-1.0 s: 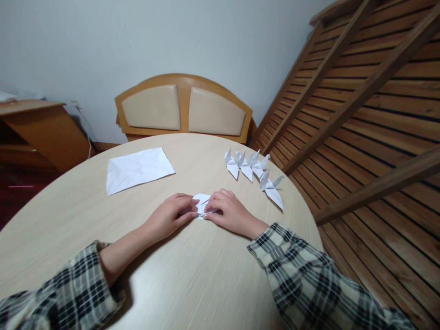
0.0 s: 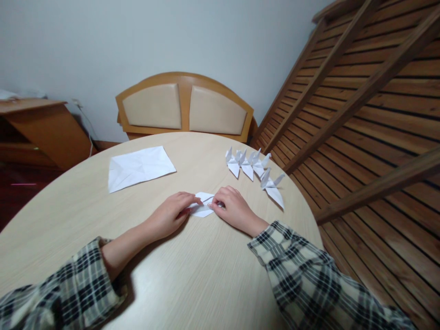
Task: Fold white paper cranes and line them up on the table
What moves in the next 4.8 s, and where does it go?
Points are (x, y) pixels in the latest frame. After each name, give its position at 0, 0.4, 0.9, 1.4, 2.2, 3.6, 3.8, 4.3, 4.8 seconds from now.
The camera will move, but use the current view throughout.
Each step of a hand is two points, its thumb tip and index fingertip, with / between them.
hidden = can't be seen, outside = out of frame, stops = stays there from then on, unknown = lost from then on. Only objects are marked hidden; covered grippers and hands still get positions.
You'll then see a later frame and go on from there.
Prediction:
partly folded white paper crane: (203, 204) (204, 204) (204, 205) (205, 205) (205, 213) (206, 213) (204, 214) (200, 216) (200, 217)
left hand: (187, 210)/(202, 204) (188, 210)/(203, 206) (190, 209)/(204, 207) (196, 213)/(202, 208) (196, 218)/(204, 215) (198, 217)/(204, 217) (199, 219)/(205, 206) (195, 203)/(189, 205) (196, 204)/(186, 206)
right hand: (211, 204)/(214, 208) (211, 205)/(213, 203) (215, 203)/(211, 202) (212, 202)/(209, 196) (207, 208)/(209, 206) (210, 203)/(208, 201) (209, 205)/(206, 200) (207, 208)/(203, 203) (208, 208)/(202, 204)

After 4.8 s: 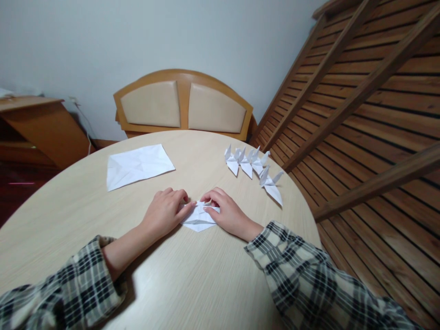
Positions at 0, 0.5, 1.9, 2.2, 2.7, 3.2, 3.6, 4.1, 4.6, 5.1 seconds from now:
partly folded white paper crane: (199, 216) (199, 214) (201, 212) (201, 210) (199, 206) (198, 203) stops
left hand: (196, 203)/(186, 205) (197, 204)/(185, 214) (198, 215)/(188, 213) (197, 213)/(188, 214) (190, 206)/(193, 200) (188, 203)/(191, 201) (187, 209)/(195, 208) (200, 215)/(198, 208) (194, 210)/(202, 207) (198, 212)/(197, 209)

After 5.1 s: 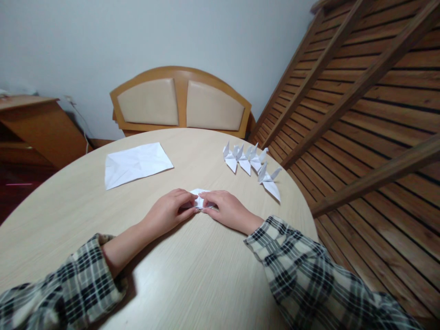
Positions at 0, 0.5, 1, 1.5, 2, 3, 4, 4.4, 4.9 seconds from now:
left hand: (197, 209)/(197, 206) (192, 204)/(197, 202) (189, 203)/(196, 201) (188, 203)/(198, 204) (188, 203)/(199, 204) (196, 214)/(204, 208) (188, 207)/(196, 202) (197, 214)/(193, 207) (193, 208)/(196, 199)
right hand: (204, 210)/(201, 208) (205, 204)/(201, 206) (208, 201)/(203, 200) (213, 201)/(205, 207) (214, 201)/(207, 209) (212, 198)/(203, 199) stops

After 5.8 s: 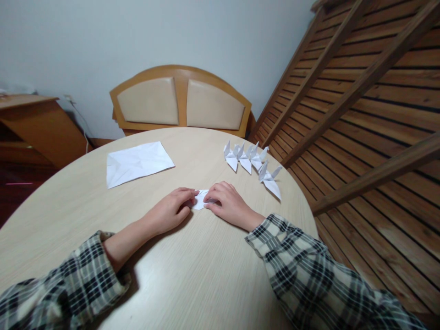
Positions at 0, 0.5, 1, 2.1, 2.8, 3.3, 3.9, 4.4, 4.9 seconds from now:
left hand: (186, 206)/(197, 206) (197, 207)/(200, 199) (197, 207)/(200, 200) (198, 210)/(199, 199) (197, 207)/(197, 203) (197, 203)/(199, 201) (190, 200)/(197, 197) stops
right hand: (205, 205)/(205, 202) (204, 208)/(202, 203) (204, 205)/(202, 203) (209, 204)/(200, 200) (205, 205)/(205, 203) (207, 200)/(208, 201) (209, 198)/(212, 200) (212, 197)/(213, 198) (211, 199)/(207, 197)

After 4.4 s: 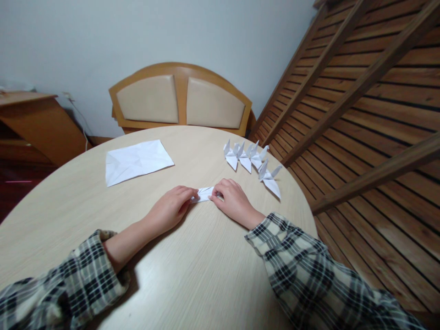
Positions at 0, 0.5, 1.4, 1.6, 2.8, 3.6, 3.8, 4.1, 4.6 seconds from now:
partly folded white paper crane: (204, 194) (203, 194) (202, 194) (202, 193) (206, 202) (208, 202) (209, 206) (208, 207) (206, 211)
left hand: (191, 199)/(199, 200) (190, 200)/(199, 203) (189, 200)/(196, 200) (189, 200)/(190, 202) (196, 206)/(202, 205) (199, 211)/(204, 208) (201, 213)/(204, 208) (201, 213)/(202, 210) (199, 209)/(197, 211)

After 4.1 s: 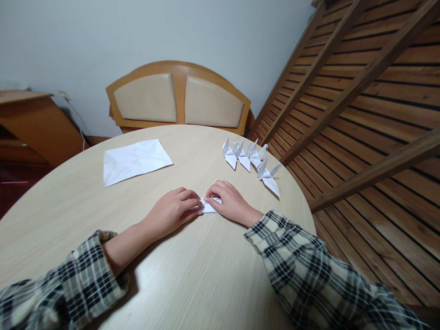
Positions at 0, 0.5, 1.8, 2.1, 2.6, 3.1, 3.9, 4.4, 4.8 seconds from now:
partly folded white paper crane: (208, 205) (205, 210) (206, 212) (205, 211) (202, 207) (201, 206) (201, 190) (198, 196) (197, 199)
left hand: (200, 212)/(201, 208) (198, 208)/(196, 209) (201, 211)/(199, 212) (199, 208)/(196, 210) (194, 199)/(192, 202) (193, 199)/(200, 194) (200, 198)/(203, 197) (198, 197)/(200, 196) (197, 200)/(199, 202)
right hand: (207, 199)/(208, 200) (204, 201)/(208, 201) (203, 203)/(204, 204) (202, 202)/(202, 205) (200, 201)/(202, 204) (202, 202)/(202, 204) (205, 188)/(204, 188) (203, 192)/(198, 191) (198, 196)/(200, 195)

